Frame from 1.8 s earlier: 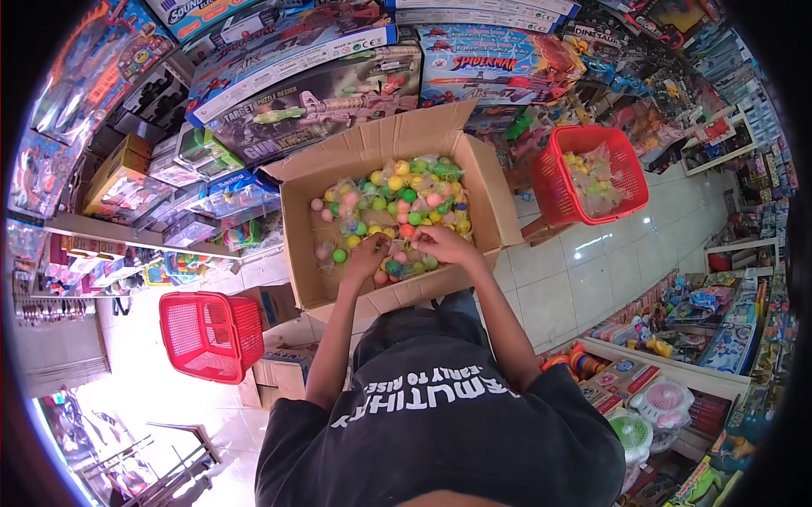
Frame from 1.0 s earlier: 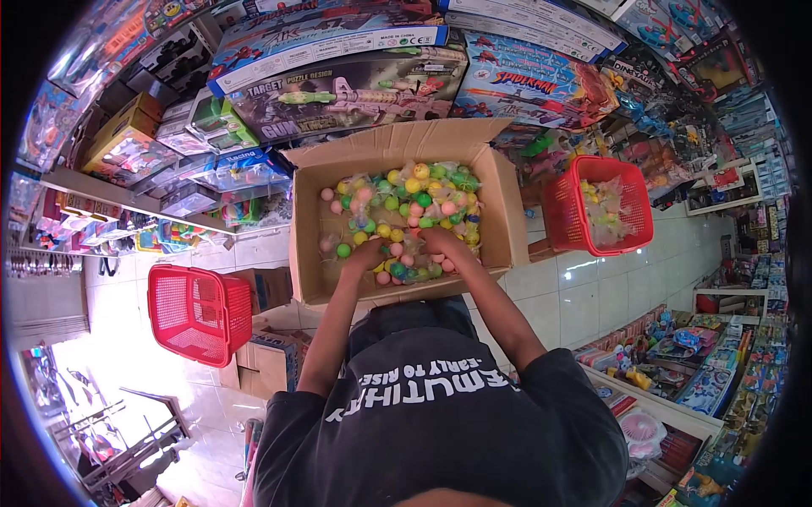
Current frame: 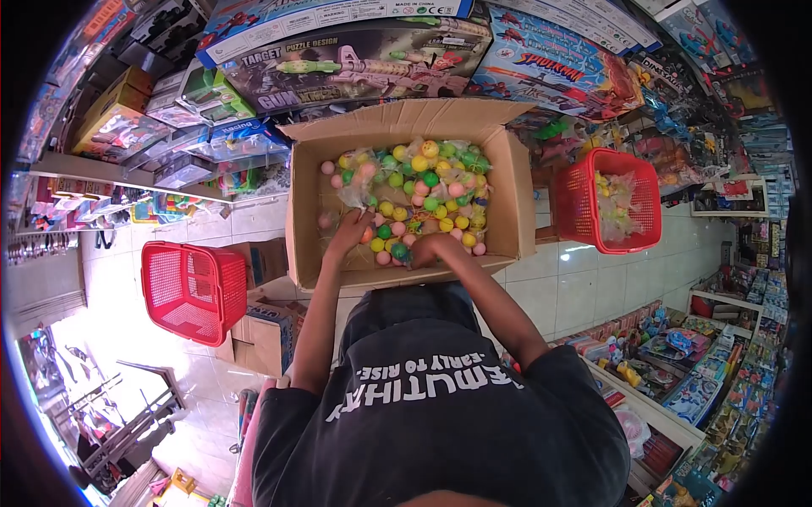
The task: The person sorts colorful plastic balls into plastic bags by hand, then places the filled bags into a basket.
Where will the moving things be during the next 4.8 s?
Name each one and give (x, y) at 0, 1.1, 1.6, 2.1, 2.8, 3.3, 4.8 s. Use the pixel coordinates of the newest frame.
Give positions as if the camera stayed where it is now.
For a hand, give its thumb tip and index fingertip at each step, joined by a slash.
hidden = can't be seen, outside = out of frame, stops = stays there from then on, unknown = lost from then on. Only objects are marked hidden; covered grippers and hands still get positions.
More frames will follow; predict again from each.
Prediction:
clear bag of orange balls: (360, 218) (423, 208) (514, 232) (581, 278) (606, 204) (606, 171) (637, 191)
clear bag of green and blue balls: (402, 253) (450, 235) (543, 253) (592, 301) (638, 225) (611, 178) (594, 178)
left hand: (373, 211)/(370, 218) (443, 236)/(446, 216) (533, 245)/(533, 236) (590, 293)/(586, 287) (617, 194)/(611, 189) (613, 160)/(610, 169) (643, 193)/(632, 184)
right hand: (409, 268)/(416, 255) (464, 225)/(454, 226) (569, 251)/(565, 237) (601, 305)/(600, 292) (647, 229)/(648, 225) (618, 182)/(620, 174) (637, 206)/(633, 187)

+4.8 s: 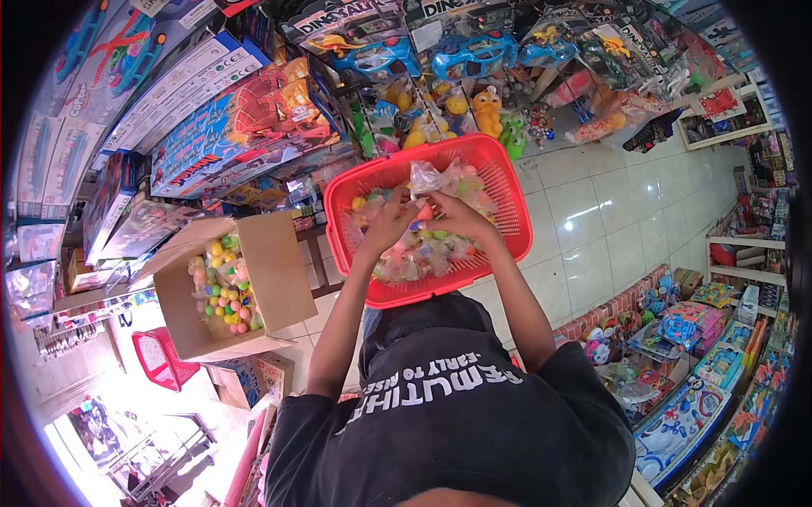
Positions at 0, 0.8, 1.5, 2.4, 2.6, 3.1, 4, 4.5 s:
clear bag of orange balls: (422, 203) (434, 260) (436, 260) (438, 266) (433, 269) (433, 269) hidden hidden
left hand: (422, 207)/(412, 195) (423, 260)/(427, 251) (425, 271)/(426, 262) (423, 275)/(436, 263) (392, 300)/(405, 288) (340, 346)/(343, 342) (280, 371)/(281, 366) (205, 315)/(203, 309)
right hand: (426, 227)/(418, 199) (446, 269)/(437, 250) (449, 262)/(446, 256) (452, 264)/(445, 254) (457, 271)/(452, 269) (419, 321)/(419, 321) (294, 374)/(302, 371) (215, 302)/(218, 301)

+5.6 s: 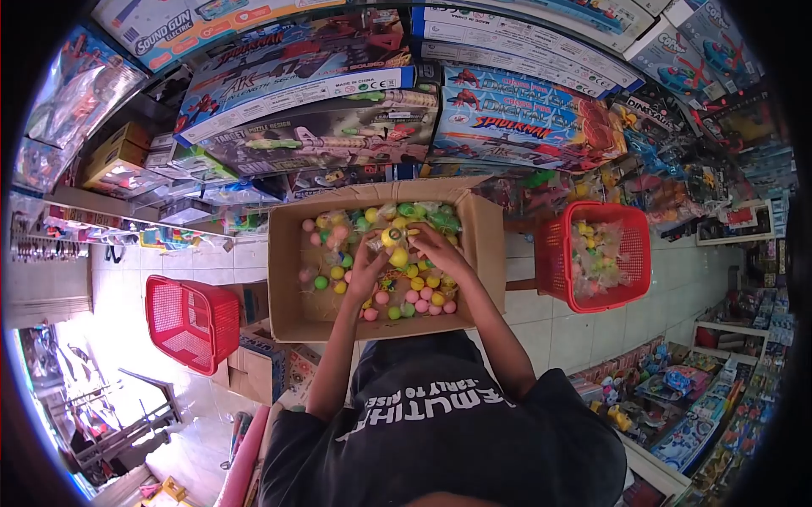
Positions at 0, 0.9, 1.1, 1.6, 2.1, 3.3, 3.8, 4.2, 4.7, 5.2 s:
clear bag of yellow balls: (396, 245) (388, 255) (386, 257) (389, 257) (392, 263) (511, 328) (573, 361) (597, 341) (608, 276) (616, 253)
clear bag of green balls: hidden hidden hidden (434, 228) (433, 241) (532, 312) (585, 353) (608, 354) (640, 280) (599, 277)
left hand: (389, 249)/(384, 233) (396, 262)/(393, 250) (387, 252)/(387, 249) (388, 251)/(391, 247) (388, 258)/(392, 254) (509, 316)/(515, 314) (571, 352)/(574, 351) (597, 332)/(601, 332) (603, 267)/(603, 269) (614, 246)/(610, 246)
right hand: (412, 241)/(409, 234) (398, 253)/(396, 246) (428, 224)/(434, 209) (435, 240)/(443, 218) (432, 254)/(440, 236) (530, 326)/(529, 308) (578, 363)/(583, 351) (609, 357)/(613, 346) (642, 281)/(646, 279) (598, 283)/(597, 275)

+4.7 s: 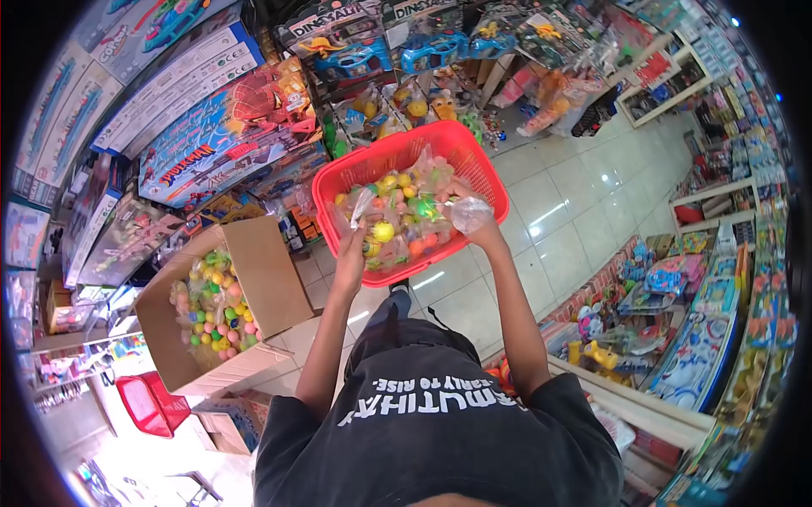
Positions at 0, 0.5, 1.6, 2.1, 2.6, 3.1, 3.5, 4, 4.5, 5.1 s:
clear bag of yellow balls: (377, 231) (380, 201) (410, 216) (411, 219) (412, 220) (413, 222) (409, 221) (409, 221) (409, 221) hidden
clear bag of green balls: (436, 210) (417, 228) (421, 229) (422, 229) (419, 231) (422, 231) (421, 242) (436, 239) hidden hidden
left hand: (359, 225)/(376, 224) (371, 190)/(381, 190) (407, 223)/(409, 210) (405, 232)/(408, 212) (406, 241)/(412, 218) (404, 245)/(414, 228) (405, 251)/(417, 232) (418, 261)/(422, 243) (372, 349)/(371, 345) (320, 384)/(322, 382)
right hand: (442, 209)/(448, 204) (417, 235)/(416, 226) (431, 239)/(420, 220) (428, 230)/(413, 218) (435, 238)/(432, 231) (431, 234)/(423, 208) (430, 249)/(420, 232) (448, 257)/(446, 244) (435, 332)/(434, 329) (382, 352)/(385, 350)

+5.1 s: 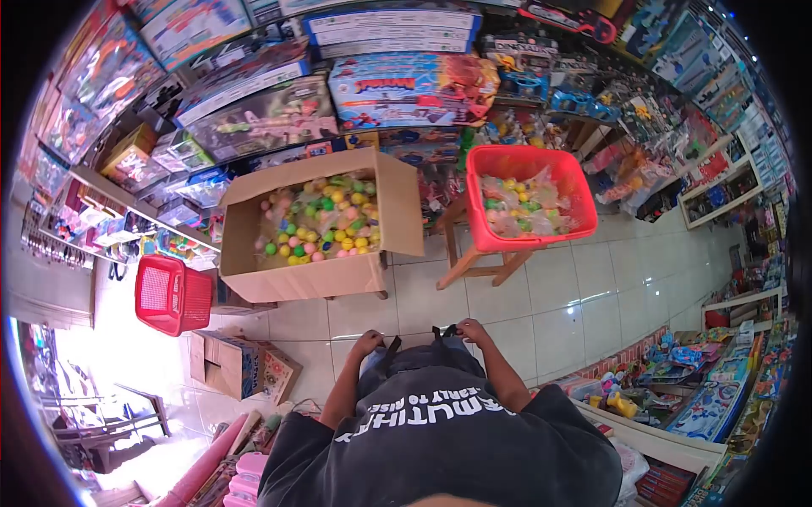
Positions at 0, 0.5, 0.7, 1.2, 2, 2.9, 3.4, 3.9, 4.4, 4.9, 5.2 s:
clear bag of pink balls: hidden hidden hidden hidden hidden hidden hidden (329, 232) (302, 221) (290, 218) (289, 219)
left hand: (382, 337)/(382, 338) (323, 329)/(326, 326) (293, 304)/(298, 301) (273, 207)/(264, 184) (290, 169)/(283, 141) (294, 172)/(289, 146) (305, 192)/(305, 178) (326, 236)/(328, 231) (304, 230)/(309, 216) (290, 219)/(295, 216) (291, 220)/(295, 219)
right hand: (454, 326)/(455, 327) (367, 321)/(369, 320) (343, 310)/(345, 312) (327, 184)/(330, 161) (345, 148)/(346, 118) (364, 150)/(377, 149) (346, 191)/(349, 179) (343, 230)/(341, 219) (310, 219)/(311, 215) (333, 207)/(342, 194) (334, 223)/(342, 213)

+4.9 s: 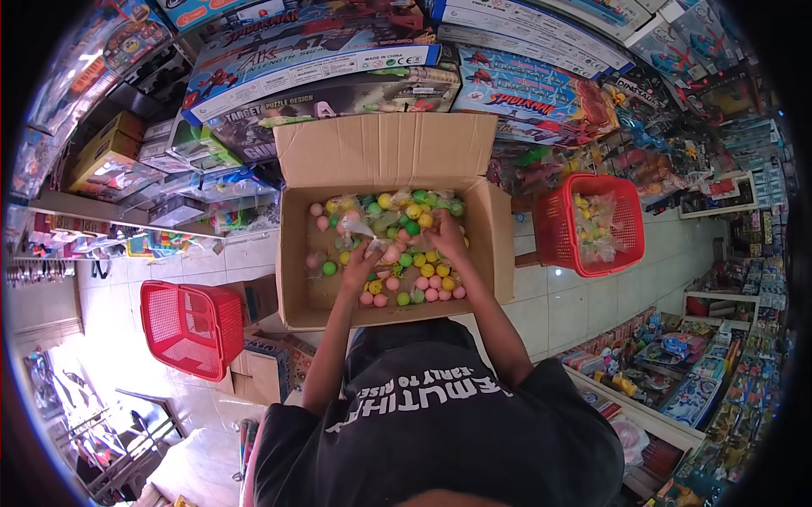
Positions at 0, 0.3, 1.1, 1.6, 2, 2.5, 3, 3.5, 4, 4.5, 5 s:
clear bag of pink balls: (378, 247) (378, 249) (397, 250) (438, 263) (516, 290) (569, 320) (599, 297) (603, 234) (601, 215) (604, 209) (585, 218)
clear bag of yellow balls: (426, 228) (425, 231) (428, 244) (463, 278) (534, 297) (582, 326) (608, 316) (626, 250) (605, 219) (585, 229) (594, 229)
left hand: (382, 251)/(383, 243) (383, 253)/(383, 248) (395, 246)/(395, 237) (456, 272)/(458, 257) (532, 297)/(527, 282) (579, 318)/(577, 312) (603, 292)/(602, 288) (607, 225)/(603, 223) (604, 208)/(598, 207) (608, 203)/(605, 197) (592, 218)/(595, 209)
right hand: (425, 229)/(433, 212) (422, 245)/(428, 230) (454, 250)/(445, 249) (471, 289)/(467, 289) (531, 313)/(540, 301) (585, 331)/(584, 331) (611, 319)/(610, 319) (630, 254)/(629, 252) (607, 222)/(610, 217) (589, 238)/(587, 226) (595, 241)/(592, 231)

